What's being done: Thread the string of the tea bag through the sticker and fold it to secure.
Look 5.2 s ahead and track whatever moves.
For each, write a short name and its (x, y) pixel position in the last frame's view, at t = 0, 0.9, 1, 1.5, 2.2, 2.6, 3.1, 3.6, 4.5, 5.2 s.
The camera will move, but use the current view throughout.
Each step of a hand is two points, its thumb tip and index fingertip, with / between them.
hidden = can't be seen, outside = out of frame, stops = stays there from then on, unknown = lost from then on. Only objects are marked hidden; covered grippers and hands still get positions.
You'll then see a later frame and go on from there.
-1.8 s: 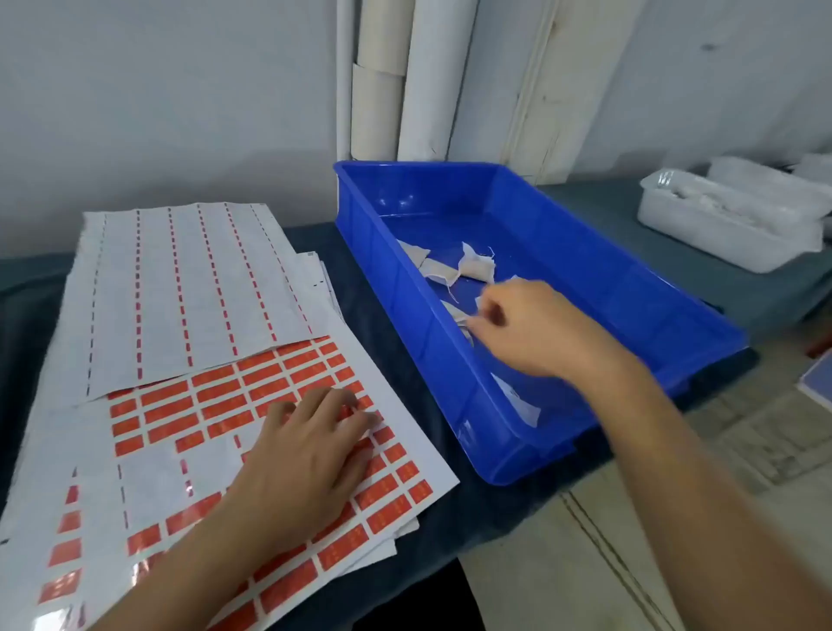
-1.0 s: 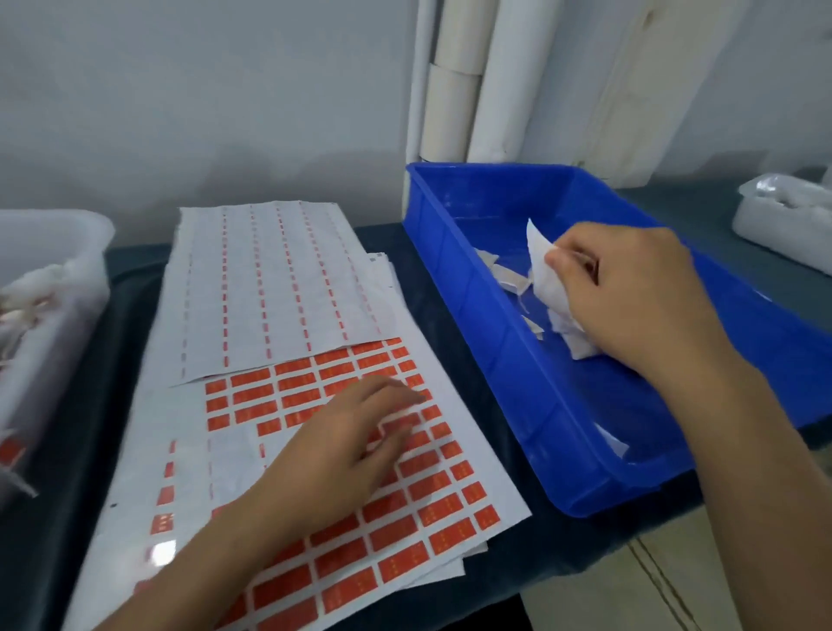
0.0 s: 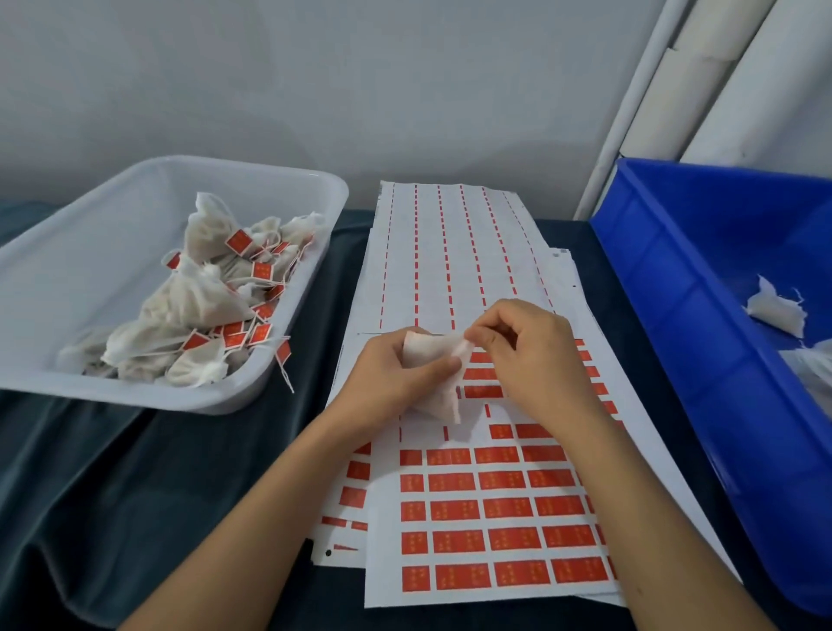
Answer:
white tea bag: (437, 373) (445, 367) (449, 364) (449, 349) (451, 340) (454, 350) (456, 358) (457, 348) (444, 346) (443, 339)
left hand: (459, 354)/(450, 345) (445, 350)/(454, 381) (453, 349)/(458, 377) (453, 332)/(463, 357) (456, 320)/(471, 346) (476, 352)/(458, 370) (473, 352)/(465, 356) (475, 335)/(472, 338) (467, 333)/(474, 349) (463, 322)/(478, 346)
right hand: (470, 327)/(471, 335) (516, 288)/(517, 296) (511, 299)/(508, 301) (477, 323)/(464, 327) (469, 346)/(460, 347) (482, 334)/(482, 336) (475, 334)/(471, 338) (485, 330)/(473, 331) (475, 337)/(472, 326) (470, 345)/(471, 330)

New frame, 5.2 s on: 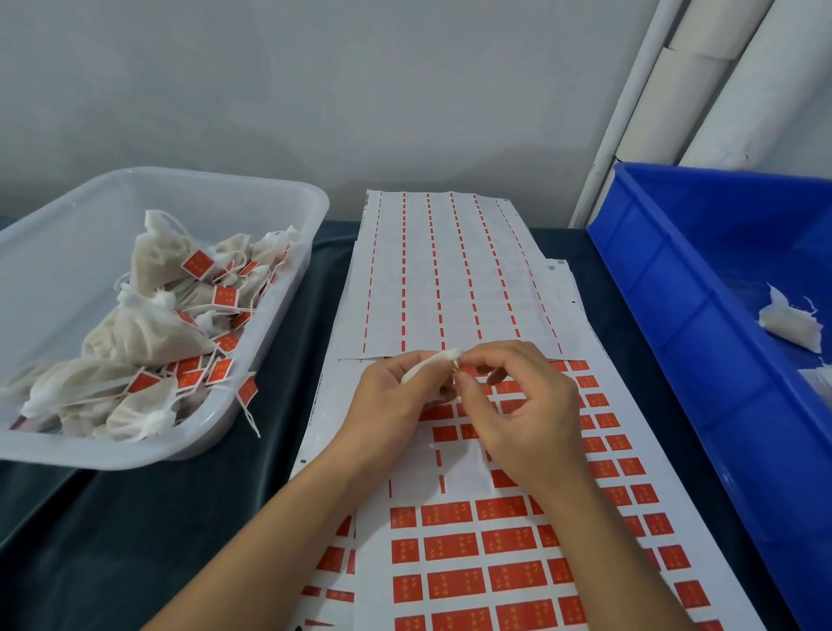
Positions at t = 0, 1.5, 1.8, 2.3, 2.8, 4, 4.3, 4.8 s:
white tea bag: (430, 368) (452, 374) (435, 372) (439, 373) (458, 388) (434, 382) (430, 384) (411, 380)
left hand: (452, 349)/(471, 376) (445, 355)/(474, 359) (439, 352)/(463, 354) (448, 357)/(464, 358) (468, 374)/(484, 385) (460, 367)/(463, 366) (451, 360)/(453, 368) (407, 334)/(417, 337)
right hand: (461, 376)/(462, 358) (504, 355)/(490, 357) (505, 346)/(480, 349) (504, 341)/(488, 354) (545, 337)/(540, 344) (497, 346)/(487, 353) (511, 335)/(495, 346) (461, 397)/(474, 389)

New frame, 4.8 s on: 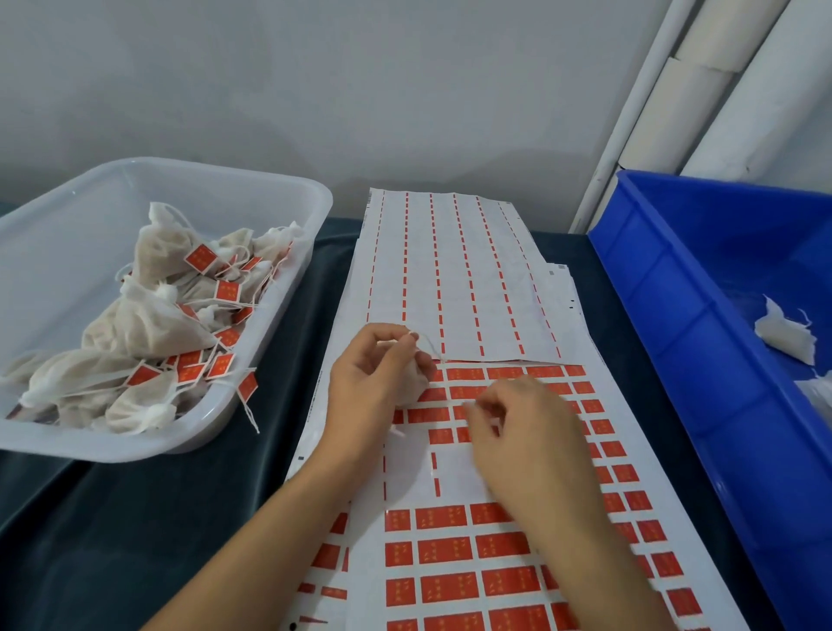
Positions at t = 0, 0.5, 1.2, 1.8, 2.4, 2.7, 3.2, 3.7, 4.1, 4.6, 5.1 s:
red sticker label: (465, 435) (465, 435) (465, 435) (471, 433) (472, 434) (471, 435) (472, 434) (481, 421) (510, 351) (495, 351) (483, 359)
left hand: (408, 334)/(418, 337) (405, 332)/(412, 337) (410, 332)/(417, 335) (411, 331)/(418, 333) (411, 332)/(418, 336) (410, 332)/(417, 333) (410, 332)/(419, 336) (413, 334)/(422, 340) (431, 340)/(437, 348) (437, 344)/(443, 350) (446, 351)/(452, 357)
right hand: (459, 398)/(473, 391) (403, 432)/(448, 413) (425, 421)/(445, 433) (436, 417)/(450, 428) (441, 418)/(450, 427) (436, 418)/(451, 431) (440, 422)/(448, 432) (491, 395)/(494, 409) (528, 337)/(515, 341) (504, 347)/(490, 349) (486, 355)/(483, 342)

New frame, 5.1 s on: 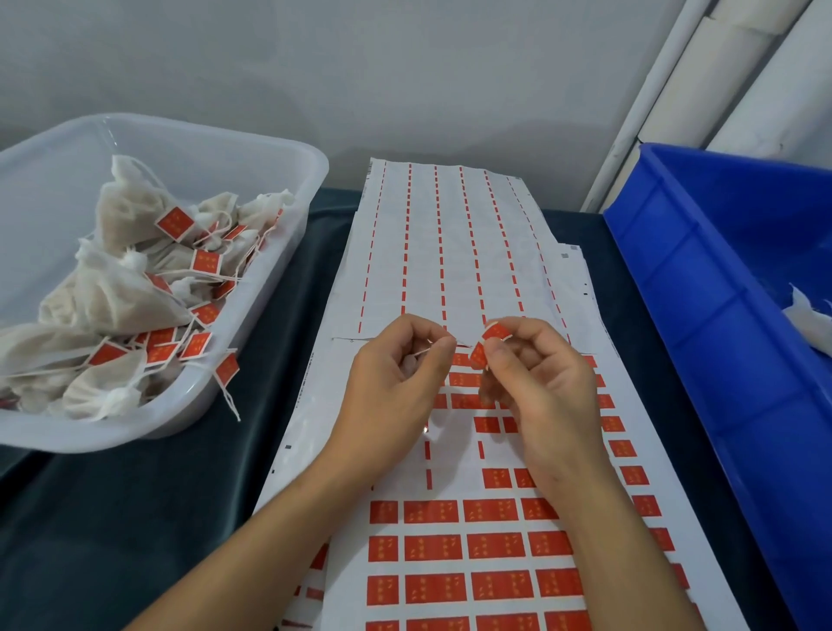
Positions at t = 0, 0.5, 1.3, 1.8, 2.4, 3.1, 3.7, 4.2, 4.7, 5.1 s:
red sticker label: (489, 345) (472, 360) (460, 345) (461, 344) (464, 339) (467, 351) (472, 368) stops
left hand: (447, 334)/(454, 341) (452, 342)/(467, 351) (444, 331)/(454, 343) (447, 333)/(454, 345) (454, 336)/(459, 345) (465, 358)/(474, 345) (464, 358)/(467, 349) (459, 354)/(469, 354) stops
right hand: (492, 340)/(488, 326) (478, 346)/(473, 337) (494, 340)/(495, 307) (475, 349)/(464, 338) (470, 350)/(464, 348) (480, 362)/(472, 367) (491, 347)/(483, 344) (494, 345)/(485, 350) (487, 345)/(482, 352) (487, 344)/(481, 351)

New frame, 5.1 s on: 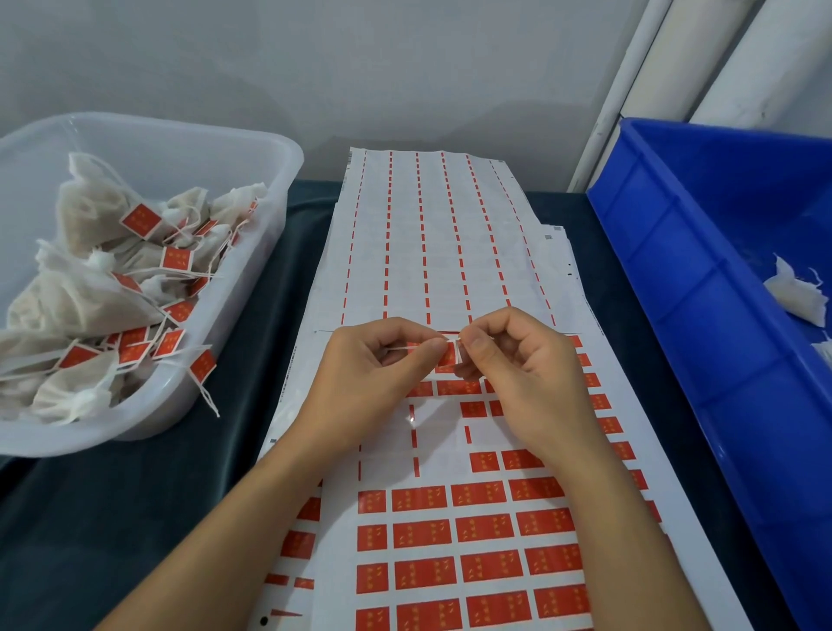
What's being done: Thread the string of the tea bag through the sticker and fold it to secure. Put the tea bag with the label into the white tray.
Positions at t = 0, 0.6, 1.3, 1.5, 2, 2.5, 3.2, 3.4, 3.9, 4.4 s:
white tea bag: (393, 356) (392, 355) (393, 358) (391, 356) (394, 359) (372, 361) (13, 211) (75, 270) (13, 311) (13, 311)
left hand: (440, 337)/(450, 340) (432, 331)/(442, 339) (438, 336)/(447, 348) (434, 338)/(442, 347) (430, 338)/(438, 348) (394, 350)/(391, 336) outside (34, 279)/(51, 295) (313, 306)/(330, 252) (516, 422)/(523, 385)
right hand: (467, 328)/(462, 334) (441, 355)/(434, 355) (451, 342)/(441, 347) (454, 338)/(445, 343) (444, 346)/(439, 350) (434, 341)/(436, 340) (4, 236)/outside (58, 266)/(47, 240) (316, 291)/(310, 248) (517, 381)/(522, 385)

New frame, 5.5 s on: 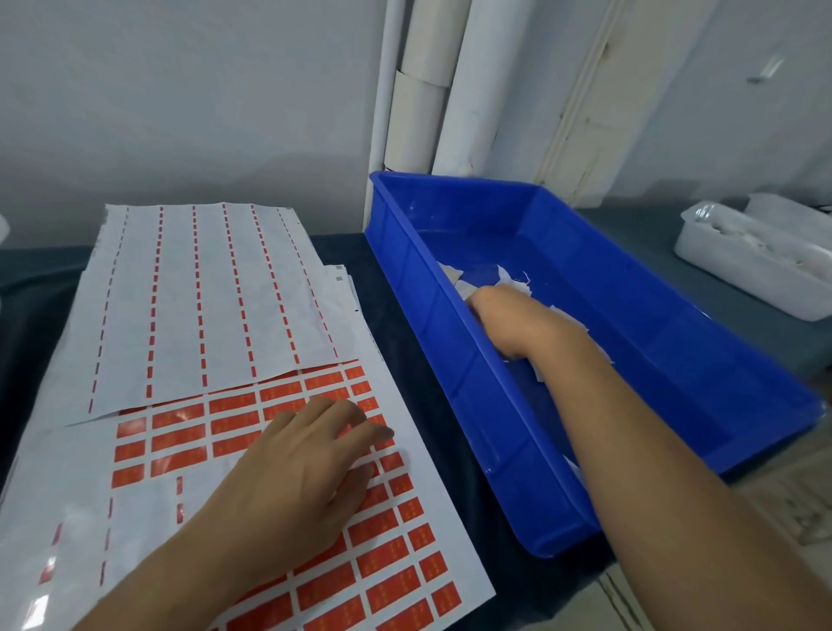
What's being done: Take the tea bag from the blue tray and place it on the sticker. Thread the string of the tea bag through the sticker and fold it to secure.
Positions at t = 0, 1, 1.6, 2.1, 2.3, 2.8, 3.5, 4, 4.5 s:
white tea bag: hidden (200, 398) (204, 419) (203, 408) (214, 408) (233, 399) (187, 403) (189, 401) (167, 389)
left hand: (380, 461)/(399, 413) (212, 382)/(213, 392) (210, 390)/(195, 396) (221, 385)/(231, 396) (229, 385)/(235, 411) (223, 391)/(228, 421) (183, 368)/(203, 413) (188, 374)/(215, 413) (151, 359)/(201, 361)
right hand: (484, 326)/(474, 330) (217, 348)/(206, 350) (252, 347)/(234, 358) (267, 335)/(252, 344) (300, 321)/(292, 330) (312, 316)/(298, 320) (204, 362)/(203, 370) (216, 347)/(224, 364) (201, 375)/(208, 378)

